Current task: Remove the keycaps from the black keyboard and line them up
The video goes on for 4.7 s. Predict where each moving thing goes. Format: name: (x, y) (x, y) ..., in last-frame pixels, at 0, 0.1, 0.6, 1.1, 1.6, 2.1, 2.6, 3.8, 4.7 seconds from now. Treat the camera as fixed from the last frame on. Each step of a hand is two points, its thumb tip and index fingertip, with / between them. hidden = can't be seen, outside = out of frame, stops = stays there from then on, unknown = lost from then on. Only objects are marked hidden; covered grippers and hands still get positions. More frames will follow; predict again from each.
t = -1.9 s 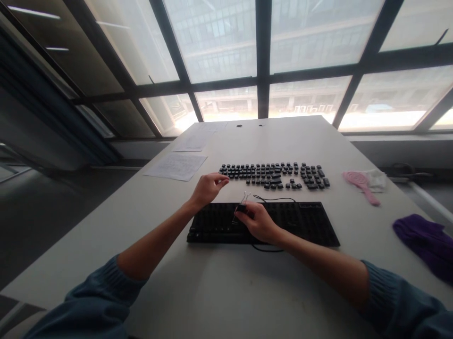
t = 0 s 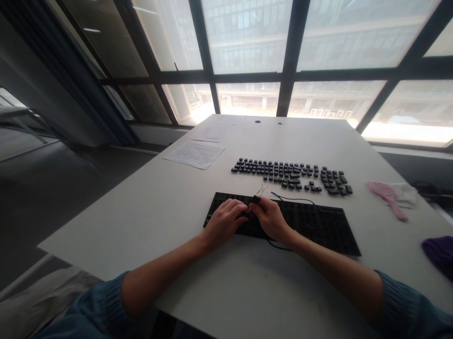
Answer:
black wire keycap puller: (256, 200) (256, 198) (256, 198) (255, 199) (255, 200) (246, 204) (241, 210) (253, 195) (250, 198)
small black keycap: (247, 213) (247, 210) (257, 173) (260, 176) hidden hidden hidden hidden hidden
small black keycap: hidden hidden hidden hidden hidden hidden hidden (243, 207) (257, 175)
left hand: (246, 218)/(248, 211) (246, 217)/(249, 214) (258, 175)/(257, 173) (261, 177)/(261, 174) (249, 176)/(247, 179) (238, 205)/(241, 209) (237, 209)/(240, 211) (242, 214)/(244, 211) (257, 176)/(257, 174)
right hand: (251, 205)/(252, 211) (252, 204)/(252, 211) (252, 204)/(252, 210) (251, 205)/(251, 211) (250, 206)/(247, 205) (242, 210)/(246, 218) (239, 217)/(239, 223) (247, 201)/(247, 207) (246, 203)/(246, 209)

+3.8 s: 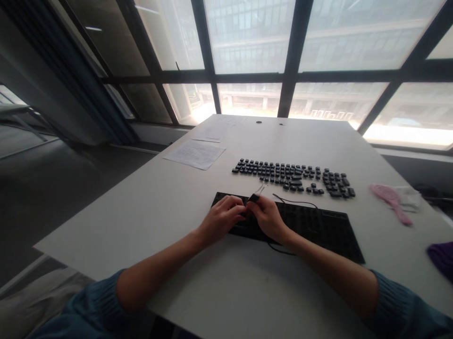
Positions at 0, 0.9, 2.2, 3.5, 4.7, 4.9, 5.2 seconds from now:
black wire keycap puller: (254, 198) (251, 200) (234, 211) (243, 199) stops
small black keycap: (244, 209) (258, 177) hidden hidden hidden hidden hidden
small black keycap: hidden hidden hidden (236, 208) (250, 175) stops
left hand: (244, 217)/(245, 213) (258, 178)/(259, 176) (231, 203)/(234, 209) (238, 213)/(238, 207) (251, 176)/(252, 175) stops
right hand: (249, 204)/(249, 210) (247, 206)/(247, 212) (234, 217)/(239, 224) (242, 204)/(240, 209) stops

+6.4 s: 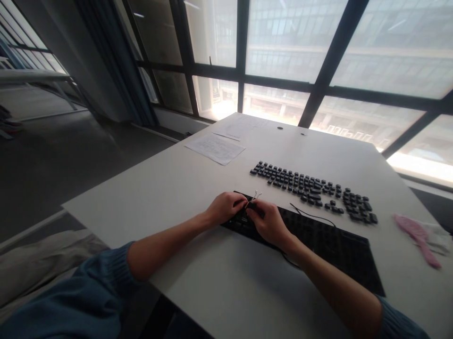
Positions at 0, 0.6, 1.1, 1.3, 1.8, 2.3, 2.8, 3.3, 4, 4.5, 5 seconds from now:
black wire keycap puller: (252, 205) (247, 211) (256, 205) (260, 202) (267, 194) (264, 196) (262, 198) (255, 200) (242, 210) (249, 205) (259, 196)
small black keycap: hidden hidden hidden hidden (254, 207) (263, 177) (266, 179) hidden hidden hidden hidden
left hand: (245, 203)/(248, 205) (244, 204)/(248, 206) (249, 220)/(247, 218) (252, 215)/(252, 213) (253, 209)/(254, 206) (263, 179)/(263, 177) (266, 180)/(266, 177) (248, 188)/(250, 187) (239, 202)/(244, 202) (244, 218)/(242, 216) (247, 214)/(248, 207)
right hand: (249, 210)/(249, 215) (246, 217)/(245, 222) (252, 211)/(250, 216) (256, 206)/(254, 211) (263, 198)/(261, 204) (259, 201)/(258, 207) (258, 203)/(257, 208) (253, 206)/(253, 211) (241, 215)/(239, 219) (246, 210)/(246, 216) (255, 200)/(253, 206)

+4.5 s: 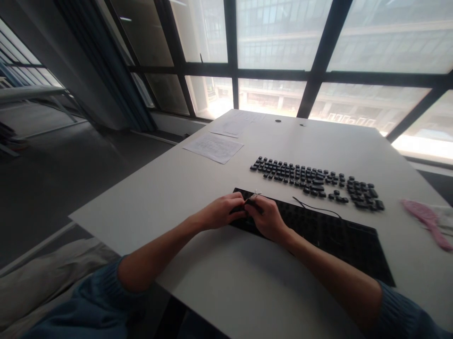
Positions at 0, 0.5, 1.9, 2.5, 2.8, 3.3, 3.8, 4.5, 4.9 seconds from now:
black wire keycap puller: (250, 202) (259, 192) (255, 193) stops
small black keycap: hidden (248, 205) (257, 170) hidden hidden hidden hidden hidden hidden
wide black keycap: hidden hidden hidden (235, 211) (235, 210) (232, 197) (249, 168) (254, 169) (254, 169)
left hand: (246, 215)/(244, 213) (249, 210)/(249, 204) (258, 171)/(258, 167) (234, 216)/(238, 210) (236, 214)/(237, 211) (233, 196)/(233, 195) (246, 170)/(248, 167) (251, 170)/(251, 168) (252, 169)/(253, 170)
right hand: (247, 207)/(247, 213) (255, 196)/(254, 202) (253, 199)/(254, 205) stops

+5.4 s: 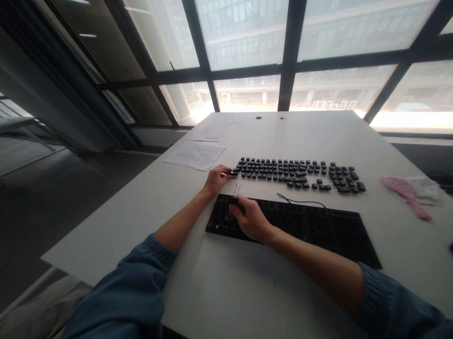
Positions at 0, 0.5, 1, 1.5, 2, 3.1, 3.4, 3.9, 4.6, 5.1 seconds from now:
small black keycap: hidden hidden hidden hidden hidden (213, 227) (208, 198) (231, 178) stops
left hand: (232, 175)/(233, 172) (233, 175)/(233, 168) (234, 172)/(233, 166) (234, 176)/(233, 166) (234, 176)/(232, 165) (211, 230)/(214, 225) (212, 201)/(212, 195) (233, 182)/(231, 175) (217, 201)/(218, 197) (219, 232)/(222, 226)

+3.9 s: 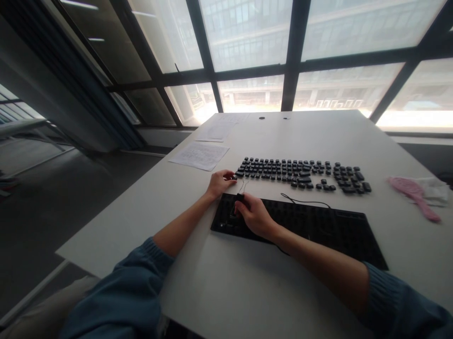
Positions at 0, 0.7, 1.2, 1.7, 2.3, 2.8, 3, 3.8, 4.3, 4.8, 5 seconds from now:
black wire keycap puller: (240, 197) (241, 196) (241, 196) (241, 197) (240, 198) (241, 197) (241, 197) (240, 199) (237, 199) (220, 205) (218, 209)
small black keycap: hidden hidden (225, 227) (220, 221) (240, 178) stops
left hand: (236, 182)/(235, 175) (221, 200)/(223, 196) (223, 230)/(226, 225) (219, 221)/(220, 217) (242, 181)/(242, 178) (241, 181)/(242, 176) (236, 180)/(236, 174) (219, 225)/(218, 228) (214, 219)/(215, 221) (213, 216)/(213, 217) (213, 211)/(213, 210)
right hand: (237, 204)/(238, 210) (237, 201)/(238, 208) (237, 201)/(238, 209) (237, 203)/(238, 210) (237, 203)/(238, 210) (237, 203)/(238, 210) (237, 203)/(238, 210) (235, 203)/(236, 210) (235, 206)/(231, 207) (221, 211)/(226, 218) (222, 213)/(225, 219)

